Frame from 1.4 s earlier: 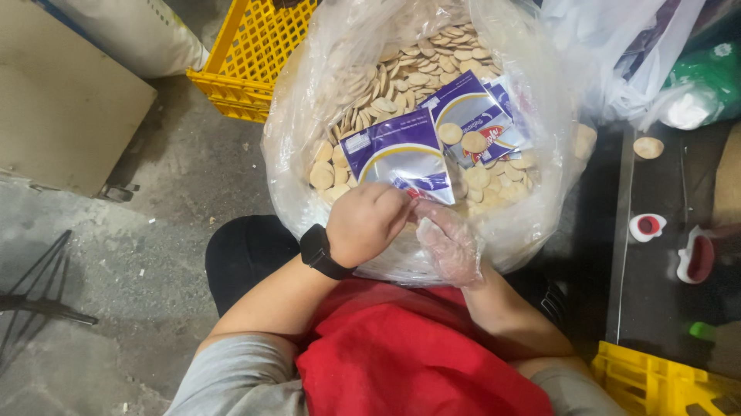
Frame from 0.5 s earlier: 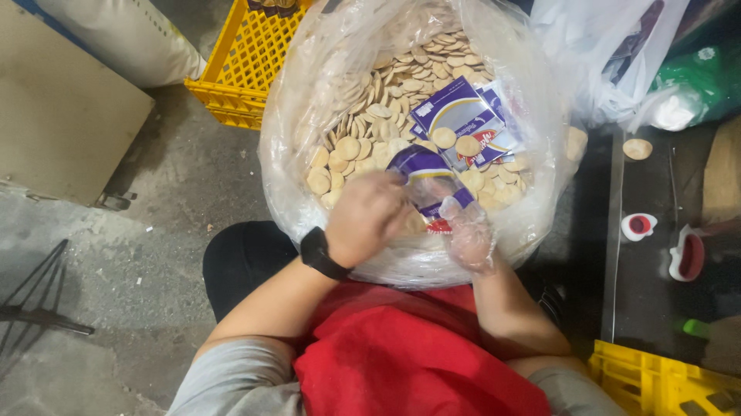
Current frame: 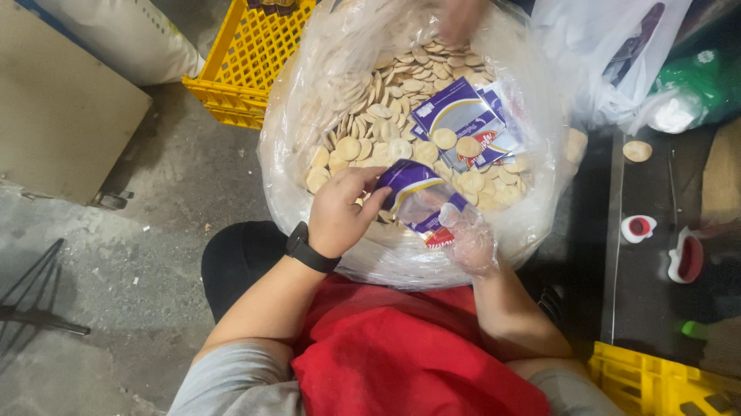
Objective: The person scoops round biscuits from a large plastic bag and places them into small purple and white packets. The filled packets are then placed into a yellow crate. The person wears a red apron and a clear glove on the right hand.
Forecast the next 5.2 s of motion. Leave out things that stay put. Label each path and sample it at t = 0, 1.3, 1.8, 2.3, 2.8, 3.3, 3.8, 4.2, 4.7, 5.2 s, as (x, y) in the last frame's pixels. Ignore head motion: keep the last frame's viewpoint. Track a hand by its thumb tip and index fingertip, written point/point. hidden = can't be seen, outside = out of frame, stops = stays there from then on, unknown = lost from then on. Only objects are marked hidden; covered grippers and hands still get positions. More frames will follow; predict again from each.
purple and white packet: (421, 201) (406, 195) (398, 196) (400, 195) (391, 196) (382, 200) (386, 198) (396, 196) stops
left hand: (386, 192)/(380, 173) (373, 183)/(366, 178) (353, 190)/(354, 189) (352, 191)/(353, 192) (337, 178)/(336, 160) (336, 180)/(336, 179) (333, 175)/(333, 168) (343, 193)/(346, 185) (347, 200)/(349, 197) (348, 201)/(345, 178)
right hand: (444, 208)/(422, 197) (424, 209)/(404, 197) (414, 219)/(404, 200) (409, 215)/(397, 194) (406, 214)/(389, 207) (400, 217)/(388, 197) (409, 211)/(397, 191) (415, 209)/(396, 202) (416, 215)/(396, 211) (404, 222)/(404, 200)

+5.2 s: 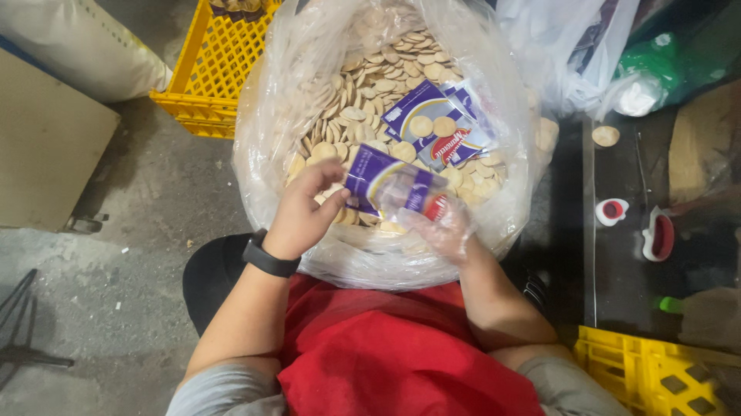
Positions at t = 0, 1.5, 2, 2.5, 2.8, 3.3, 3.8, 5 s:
purple and white packet: (396, 188) (313, 174) (294, 158) (310, 172) (317, 179) stops
left hand: (346, 192)/(341, 169) (288, 190)/(287, 160) (264, 171)/(261, 142) (278, 184)/(278, 156) (282, 190)/(282, 163) (283, 190)/(283, 163) (286, 189)/(285, 163) (285, 188)/(287, 157)
right hand: (402, 211)/(400, 191) (400, 213)/(421, 177) (385, 216)/(410, 181) (386, 226)/(404, 188) (385, 237)/(390, 200) (382, 233)/(395, 192) (384, 231)/(396, 190) (382, 228)/(394, 186)

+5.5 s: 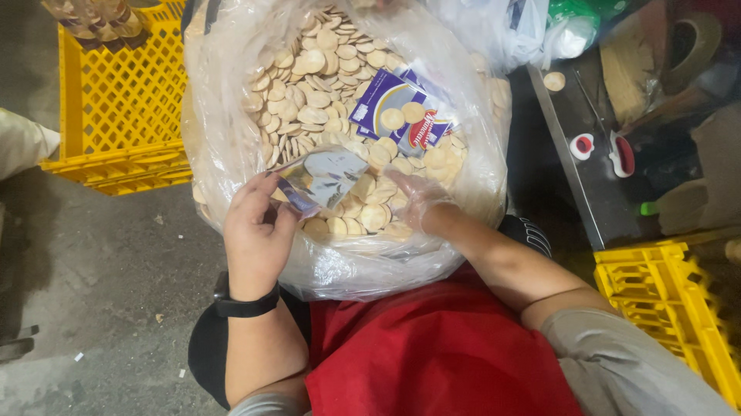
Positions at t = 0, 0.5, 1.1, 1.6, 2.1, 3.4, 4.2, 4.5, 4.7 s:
purple and white packet: (321, 180) (320, 176) (328, 188) (332, 200) (348, 203) (359, 202) (297, 190) (301, 191) (305, 190)
handful of round biscuits: hidden hidden hidden (452, 154) (463, 168) (373, 199) (301, 195) stops
left hand: (287, 208)/(276, 176) (286, 203)/(275, 173) (291, 203)/(291, 181) (302, 217)/(302, 185) (317, 218)/(319, 187) (357, 212)/(352, 194) (273, 202)/(266, 172) (278, 202)/(274, 173) (281, 202)/(275, 170)
right hand: (399, 212)/(390, 170) (408, 181)/(408, 145) (412, 189)/(411, 171) (449, 168)/(443, 136) (472, 172)/(447, 141) (381, 206)/(353, 174) (379, 225)/(384, 169) (397, 185)/(386, 174) (408, 188)/(397, 171)

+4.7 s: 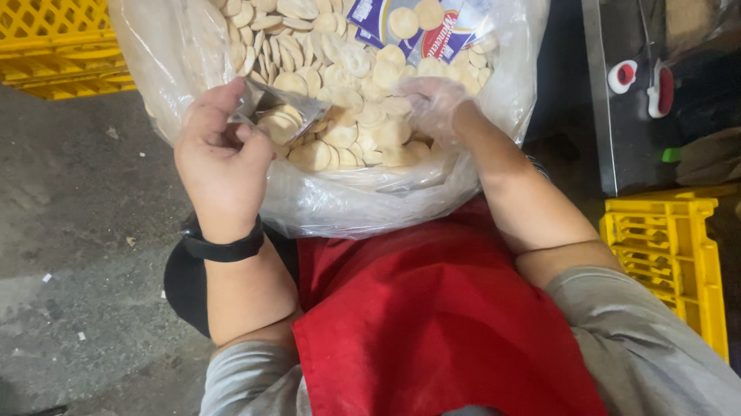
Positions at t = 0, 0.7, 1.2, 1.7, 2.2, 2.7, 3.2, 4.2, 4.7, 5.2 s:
purple and white packet: (280, 113) (293, 116) (304, 120) (314, 123) (319, 128) (317, 133) (324, 145) (353, 100) (351, 83) (356, 81)
handful of round biscuits: (279, 122) (289, 126) (296, 132) (312, 139) (308, 143) hidden hidden hidden hidden hidden
handful of round biscuits: hidden hidden hidden hidden (362, 121) (383, 58) (333, 118) hidden hidden hidden
left hand: (249, 128)/(239, 84) (267, 134)/(255, 92) (273, 132)/(264, 92) (286, 132)/(284, 91) (288, 136)/(291, 101) (294, 142)/(301, 104) (307, 126)/(293, 82) (316, 82)/(286, 43) (344, 100)/(340, 59) (342, 96)/(345, 58)
right hand: (406, 114)/(394, 90) (364, 120)/(357, 93) (397, 128)/(395, 94) (380, 139)/(379, 102) (372, 139)/(358, 110) (376, 97)/(365, 54) (350, 134)/(329, 99) (370, 77)/(372, 75) (384, 91)/(383, 66) (398, 81)/(394, 65)

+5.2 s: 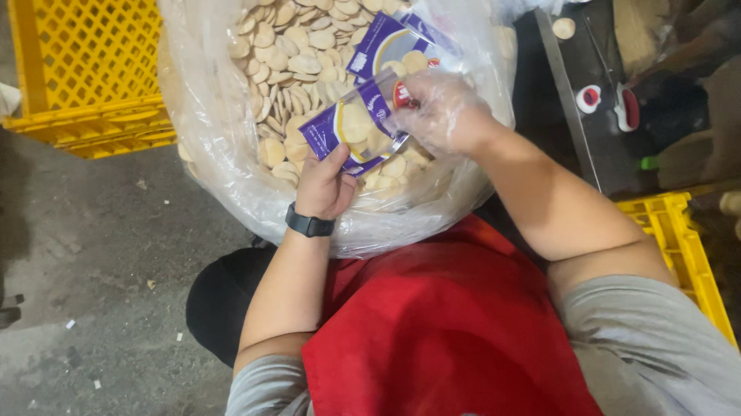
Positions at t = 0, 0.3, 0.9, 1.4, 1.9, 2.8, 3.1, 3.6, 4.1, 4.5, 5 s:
purple and white packet: (359, 124) (417, 109) (739, 238) (739, 357) outside (723, 216) (718, 218) (707, 223) stops
left hand: (347, 138)/(349, 108) (346, 145)/(326, 111) (290, 142)/(277, 120) (319, 120)/(311, 110) (311, 130)/(309, 125) (289, 133)/(273, 114) (284, 143)/(271, 119) (286, 145)/(275, 125) (291, 146)/(281, 126) (291, 148)/(281, 129) (295, 146)/(291, 128)
right hand: (394, 123)/(390, 111) (436, 112)/(442, 90) (698, 277)/(726, 263) outside outside (664, 238)/(665, 220) (682, 205)/(692, 194) (396, 98)/(404, 74) (386, 103)/(415, 39) (374, 97)/(386, 76) (411, 51)/(414, 34)

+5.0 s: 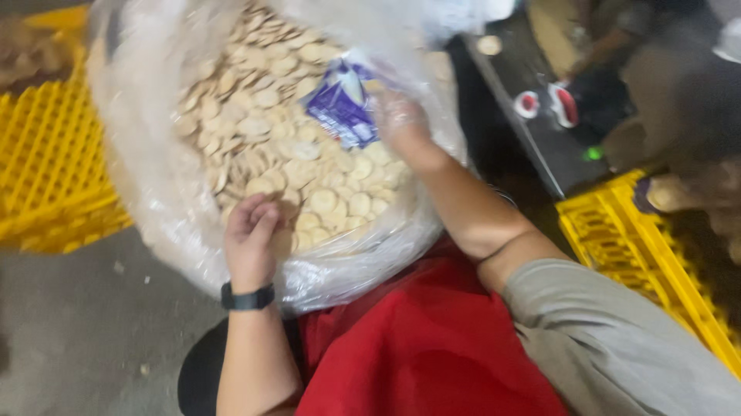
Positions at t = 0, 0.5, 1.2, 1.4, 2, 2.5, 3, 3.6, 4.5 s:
purple and white packet: hidden (276, 176) (226, 207) (223, 209) (282, 208) (290, 221) (290, 220) (274, 212) (305, 194)
purple and white packet: (350, 98) (292, 165) (322, 131) (315, 111) (315, 129) stops
left hand: (272, 203)/(265, 186) (279, 207)/(287, 202) (235, 222)/(223, 212) (231, 220)/(221, 217) (306, 222)/(299, 214) (316, 230)/(306, 220) (311, 227)/(305, 215) (310, 227)/(302, 219) (304, 223)/(294, 218)
right hand: (362, 94)/(362, 78) (307, 170)/(295, 158) (361, 113)/(356, 115) (342, 130)/(351, 116) (310, 220)/(298, 204) (316, 216)/(313, 213) (315, 216)/(309, 214) (317, 210)/(319, 209) (333, 185)/(314, 178)

